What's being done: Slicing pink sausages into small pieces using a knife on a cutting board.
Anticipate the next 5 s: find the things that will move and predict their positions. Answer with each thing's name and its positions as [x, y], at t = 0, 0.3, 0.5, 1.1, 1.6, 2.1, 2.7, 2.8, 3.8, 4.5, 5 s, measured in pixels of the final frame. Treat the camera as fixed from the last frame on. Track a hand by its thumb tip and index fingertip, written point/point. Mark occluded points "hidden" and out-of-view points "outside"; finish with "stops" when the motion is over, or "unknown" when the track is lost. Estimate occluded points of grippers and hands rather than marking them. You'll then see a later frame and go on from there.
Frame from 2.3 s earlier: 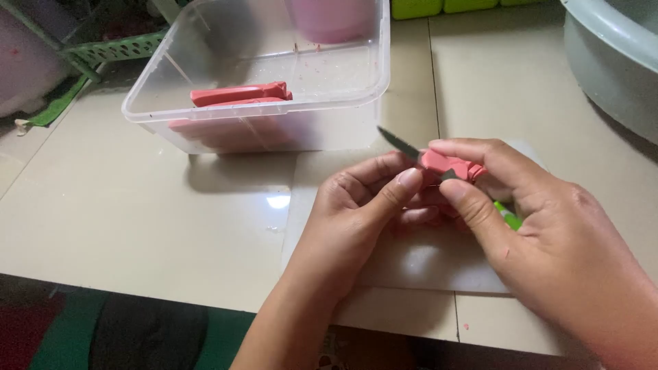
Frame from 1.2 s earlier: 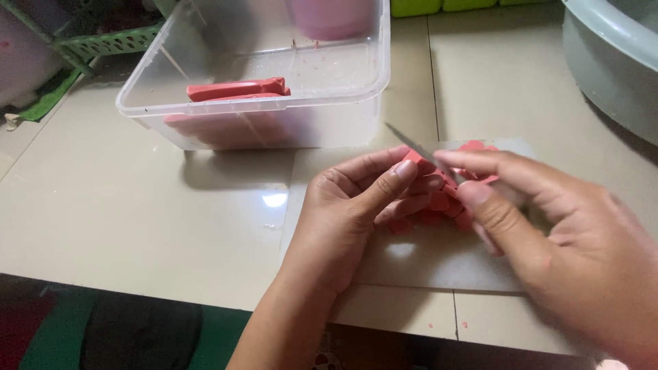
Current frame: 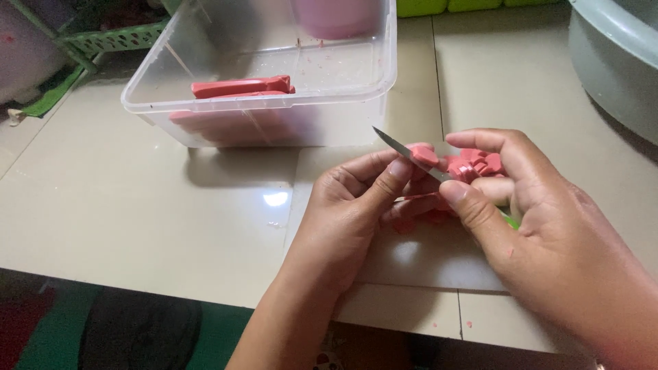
knife with green handle: [481, 201] [481, 197] [492, 198] [506, 193] [509, 191] [501, 202] [490, 217] [489, 216] [486, 205] stops
short pink sausage piece: [418, 162] [419, 163] [417, 167] [422, 169] [425, 174] [427, 174] [421, 171] [421, 170] [424, 165] [414, 160] [415, 162]
left hand: [408, 162]/[436, 156] [413, 161]/[436, 164] [413, 160]/[436, 153] [413, 165]/[426, 153] [424, 176]/[421, 150] [423, 177]/[415, 147] [421, 177]/[413, 143] [419, 180]/[412, 142] [414, 171]/[400, 132] [406, 164]/[388, 132] [406, 166]/[389, 137]
right hand: [450, 190]/[447, 145] [448, 184]/[436, 145] [458, 188]/[434, 149] [501, 206]/[460, 155] [520, 211]/[465, 153] [474, 203]/[456, 161] [459, 212]/[425, 166] [459, 209]/[424, 166] [454, 203]/[422, 154] [448, 198]/[413, 155] [449, 200]/[414, 158]

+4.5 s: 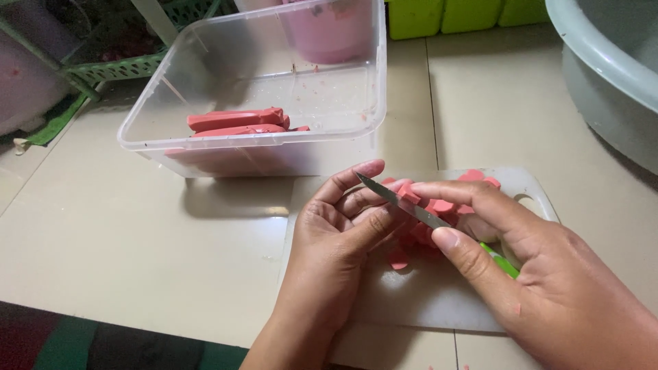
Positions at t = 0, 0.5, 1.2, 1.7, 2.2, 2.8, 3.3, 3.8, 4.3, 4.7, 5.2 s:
knife with green handle: [473, 242] [476, 243] [471, 241] [470, 241] [512, 232] [516, 233] [511, 237] [464, 240] [454, 241] stops
short pink sausage piece: [406, 197] [407, 199] [409, 200] [410, 204] [398, 203] [385, 207] [393, 195] [398, 198] [394, 193] [395, 192] [401, 190]
left hand: [397, 205]/[380, 166] [397, 206]/[382, 170] [397, 212]/[374, 172] [398, 216]/[371, 173] [396, 203]/[385, 172] [368, 190]/[406, 177] [399, 203]/[401, 178] [400, 209]/[402, 183] [393, 204]/[394, 180] [394, 205]/[396, 179] [392, 209]/[366, 144]
right hand: [441, 238]/[405, 191] [442, 240]/[406, 195] [438, 238]/[410, 190] [435, 235]/[407, 196] [483, 221]/[454, 185] [496, 234]/[457, 186] [494, 230]/[463, 183] [449, 225]/[403, 189] [432, 226]/[396, 186] [432, 227]/[399, 183] [430, 223]/[402, 183]

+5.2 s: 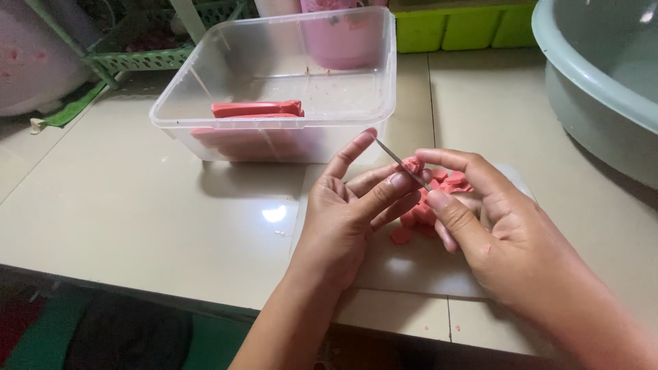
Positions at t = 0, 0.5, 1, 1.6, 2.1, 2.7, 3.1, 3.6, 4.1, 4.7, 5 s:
knife with green handle: [452, 209] [473, 207] [481, 212] [483, 209] [475, 187] [390, 140] [392, 140] [420, 141] [461, 160] [471, 207] [469, 211]
short pink sausage piece: [408, 169] [402, 169] [408, 172] [413, 188] hidden hidden hidden hidden hidden hidden hidden
long pink sausage: [256, 108] [256, 108] [256, 108] [256, 108] [256, 108] [257, 106] [254, 95] outside [377, 154] [398, 206] [388, 216]
left hand: [402, 179]/[377, 132] [402, 174]/[402, 147] [404, 180]/[407, 159] [413, 196]/[417, 180] [339, 128]/[343, 121] [288, 94]/[266, 121] [284, 95]/[259, 117] outside [397, 145]/[408, 144] [418, 169]/[423, 188] [417, 177]/[427, 193]
right hand: [433, 196]/[409, 164] [464, 184]/[430, 158] [474, 187]/[446, 154] [477, 189]/[449, 176] [453, 182]/[455, 151] [369, 145]/[397, 149] [368, 147]/[389, 154] [392, 143]/[390, 148] [443, 144]/[430, 183] [452, 198]/[420, 168] [446, 204]/[417, 172]

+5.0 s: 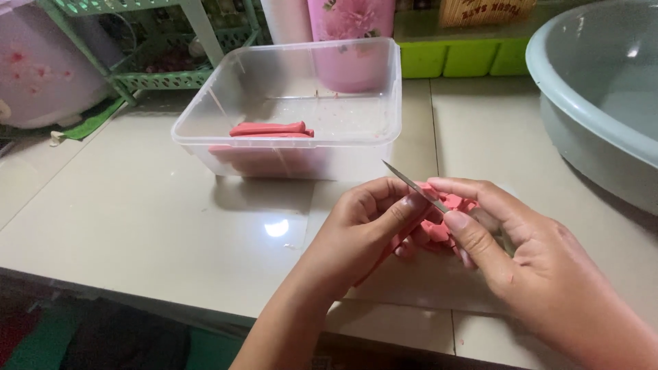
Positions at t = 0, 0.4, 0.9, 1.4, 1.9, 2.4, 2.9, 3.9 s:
knife with green handle: [471, 229] [466, 225] [484, 217] [483, 230] [463, 228] [458, 230] [455, 229] [487, 225]
long pink sausage: [397, 232] [395, 231] [388, 228] [386, 233] [384, 236] [384, 236] [382, 238] [384, 231]
left hand: [423, 197]/[432, 211] [421, 196]/[429, 202] [404, 191]/[422, 183] [409, 195]/[427, 195] [411, 200]/[427, 199] [406, 198]/[419, 201] [406, 200]/[418, 205] [395, 188]/[421, 191]
right hand: [449, 222]/[422, 191] [443, 218]/[417, 186] [461, 217]/[447, 178] [481, 237]/[449, 180] [450, 217]/[418, 192] [441, 221]/[416, 196] [431, 220]/[410, 191] [469, 222]/[452, 181]

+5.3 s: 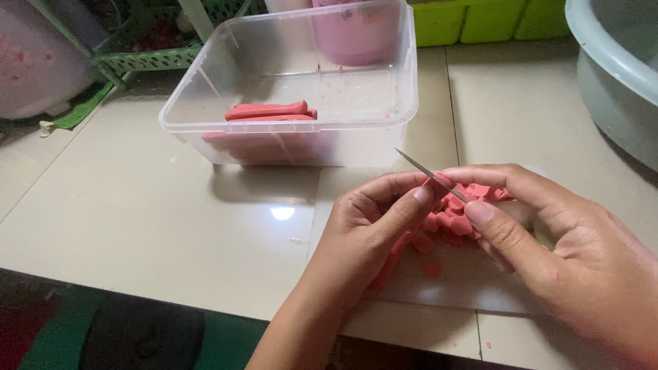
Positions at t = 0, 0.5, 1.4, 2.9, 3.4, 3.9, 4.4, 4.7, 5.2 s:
knife with green handle: [491, 218] [490, 222] [487, 213] [494, 219] [493, 226] [492, 223] [494, 221] [491, 219] [516, 219]
long pink sausage: [403, 234] [402, 235] [405, 231] [402, 236] [400, 238] [398, 238] [400, 239] [398, 241] [392, 226]
left hand: [431, 192]/[454, 187] [432, 189]/[457, 190] [426, 192]/[457, 185] [432, 192]/[453, 190] [431, 194]/[452, 192] [429, 194]/[448, 200] [433, 201]/[456, 200] [430, 201]/[453, 200] [398, 180]/[416, 164]
right hand: [469, 207]/[436, 182] [471, 208]/[434, 182] [459, 203]/[434, 175] [471, 209]/[437, 183] [468, 214]/[429, 187] [463, 215]/[428, 181] [469, 217]/[438, 174] [462, 213]/[428, 181] [494, 212]/[463, 181]

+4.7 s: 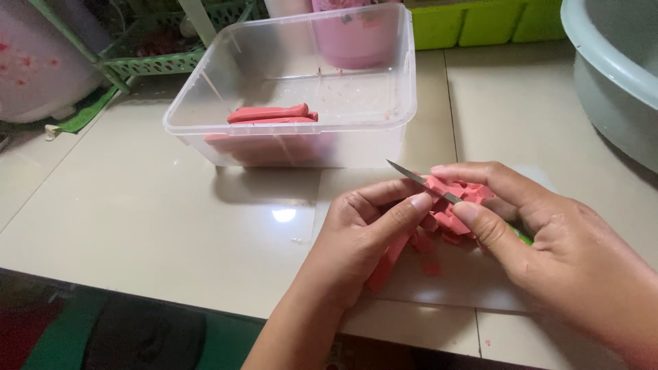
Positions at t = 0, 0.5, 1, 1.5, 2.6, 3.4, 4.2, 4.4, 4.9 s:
knife with green handle: [489, 218] [515, 218] [523, 203] [498, 226] [496, 224] [523, 209] [534, 215] [510, 225] [496, 228]
long pink sausage: [398, 239] [392, 226] [405, 229] [405, 234] [401, 239] [408, 237] stops
left hand: [429, 200]/[452, 200] [398, 180]/[415, 165] [426, 189]/[438, 178] [434, 198]/[453, 196] [429, 199]/[445, 197] [432, 192]/[450, 187] [440, 197]/[446, 192] [438, 199]/[446, 190] [436, 197]/[453, 197]
right hand: [461, 212]/[427, 181] [492, 211]/[462, 181] [509, 194]/[474, 168] [472, 218]/[432, 184] [463, 219]/[427, 180] [495, 203]/[471, 166] [510, 209]/[497, 169] [487, 215]/[456, 187] [471, 220]/[441, 180]

